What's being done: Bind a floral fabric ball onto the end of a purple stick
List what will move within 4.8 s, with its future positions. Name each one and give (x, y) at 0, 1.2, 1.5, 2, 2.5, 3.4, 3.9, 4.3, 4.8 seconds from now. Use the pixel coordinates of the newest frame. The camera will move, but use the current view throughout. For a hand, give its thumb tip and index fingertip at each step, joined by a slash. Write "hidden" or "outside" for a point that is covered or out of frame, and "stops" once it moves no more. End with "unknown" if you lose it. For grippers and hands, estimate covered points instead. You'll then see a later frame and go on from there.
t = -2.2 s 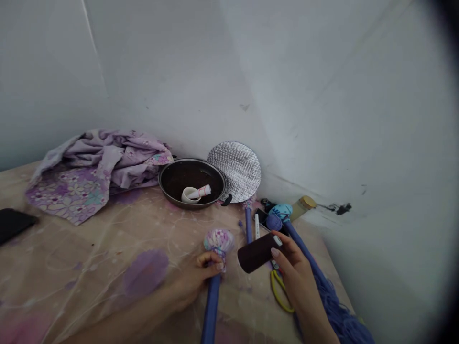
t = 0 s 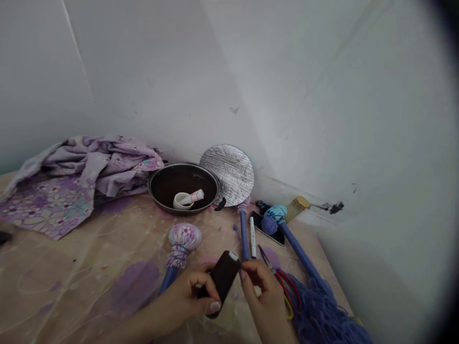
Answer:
left hand: (222, 308)/(220, 308) (222, 296)/(224, 298) (218, 288)/(217, 290) (223, 283)/(221, 289) (233, 243)/(234, 245) outside (216, 260)/(206, 264) (218, 257)/(218, 258) (229, 262)/(228, 265)
right hand: (242, 272)/(239, 271) (231, 273)/(228, 265) (239, 267)/(234, 263) (249, 279)/(238, 273) (219, 323)/(211, 323) (259, 243)/(255, 229) (336, 278)/(309, 255) (296, 259)/(289, 250) (223, 270)/(224, 261)

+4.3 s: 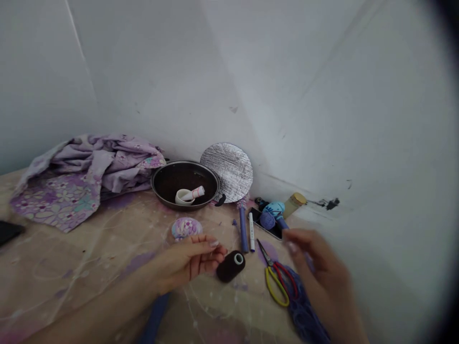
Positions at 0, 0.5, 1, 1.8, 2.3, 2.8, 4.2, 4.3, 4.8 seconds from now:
left hand: (219, 244)/(219, 246) (229, 248)/(228, 251) (225, 238)/(228, 243) outside/(280, 315) unknown
right hand: (290, 245)/(284, 238) (224, 256)/(225, 248) (241, 259)/(237, 261) (254, 202)/(256, 206) (255, 186)/(252, 184) (249, 217)/(250, 220) (239, 251)/(238, 245) (238, 252)/(237, 248) (237, 261)/(233, 268)

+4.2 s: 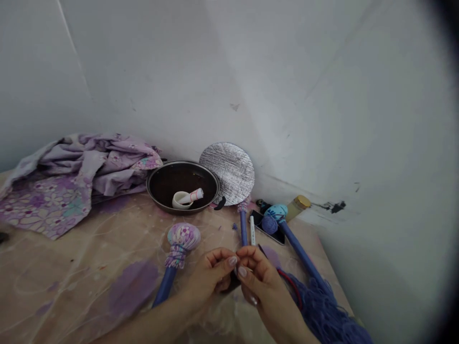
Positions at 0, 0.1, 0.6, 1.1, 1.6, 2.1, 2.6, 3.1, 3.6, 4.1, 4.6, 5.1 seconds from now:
left hand: (237, 257)/(234, 265) (236, 258)/(232, 268) (232, 257)/(229, 268) (234, 262)/(230, 272) (235, 262)/(230, 275) (234, 263)/(227, 276) (232, 262)/(226, 275) (233, 262)/(226, 273) (230, 263)/(234, 269) (233, 268)/(233, 272) (230, 267)/(230, 266) (225, 260)/(230, 261)
right hand: (239, 265)/(238, 257) (238, 267)/(237, 260) (236, 276)/(232, 283) (236, 276)/(233, 282) (234, 278)/(233, 285) (232, 278)/(231, 285) (231, 276)/(231, 285) (229, 275)/(229, 285) (232, 272)/(232, 283) (233, 274)/(233, 285) (231, 284)/(232, 290) (232, 285)/(233, 290)

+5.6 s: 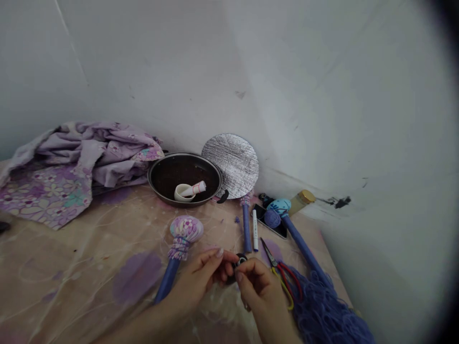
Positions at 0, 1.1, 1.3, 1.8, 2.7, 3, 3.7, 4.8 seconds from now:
left hand: (226, 250)/(237, 261) (232, 263)/(229, 268) (233, 262)/(225, 274) stops
right hand: (234, 272)/(235, 278) (232, 271)/(234, 280) (230, 273)/(233, 282) (233, 272)/(233, 280) (231, 279)/(230, 284) (231, 280)/(229, 285) (231, 281)/(229, 285) (229, 274)/(231, 284)

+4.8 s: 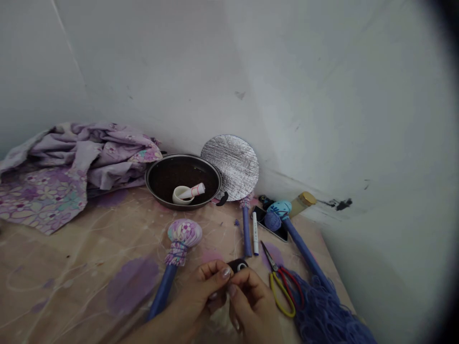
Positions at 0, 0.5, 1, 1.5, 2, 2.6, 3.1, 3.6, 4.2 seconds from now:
left hand: (231, 270)/(224, 283) (231, 270)/(231, 276) (232, 272)/(233, 277) (234, 275)/(233, 280) (228, 263)/(237, 267) (229, 265)/(237, 271) (232, 269)/(230, 277) (231, 271)/(223, 283) (228, 269)/(221, 284)
right hand: (229, 282)/(231, 293) (233, 280)/(233, 292) (233, 282)/(234, 293) (234, 281)/(236, 293) (234, 288)/(234, 298) (238, 279)/(238, 288) (235, 281)/(235, 291) (234, 284)/(232, 295) (226, 285)/(227, 294)

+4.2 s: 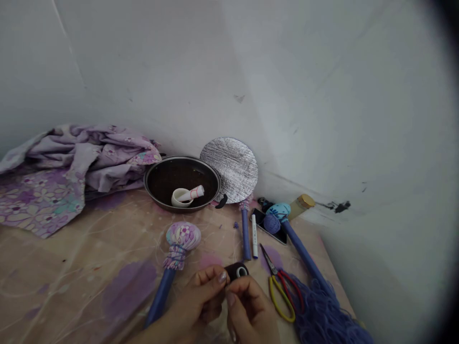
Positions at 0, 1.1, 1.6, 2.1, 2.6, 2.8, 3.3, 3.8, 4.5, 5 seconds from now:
left hand: (227, 273)/(220, 288) (226, 275)/(220, 292) (226, 277)/(219, 293) (226, 278)/(220, 293) (226, 279)/(219, 294) (226, 278)/(219, 295) (226, 273)/(223, 288) (233, 280)/(229, 287) stops
right hand: (225, 289)/(226, 299) (223, 297)/(223, 306) (227, 302)/(222, 305) (227, 303)/(222, 307) (226, 303)/(223, 311) (225, 302)/(222, 311) (227, 290)/(228, 301) (234, 289)/(233, 301) (235, 294)/(236, 304) (232, 293)/(233, 305)

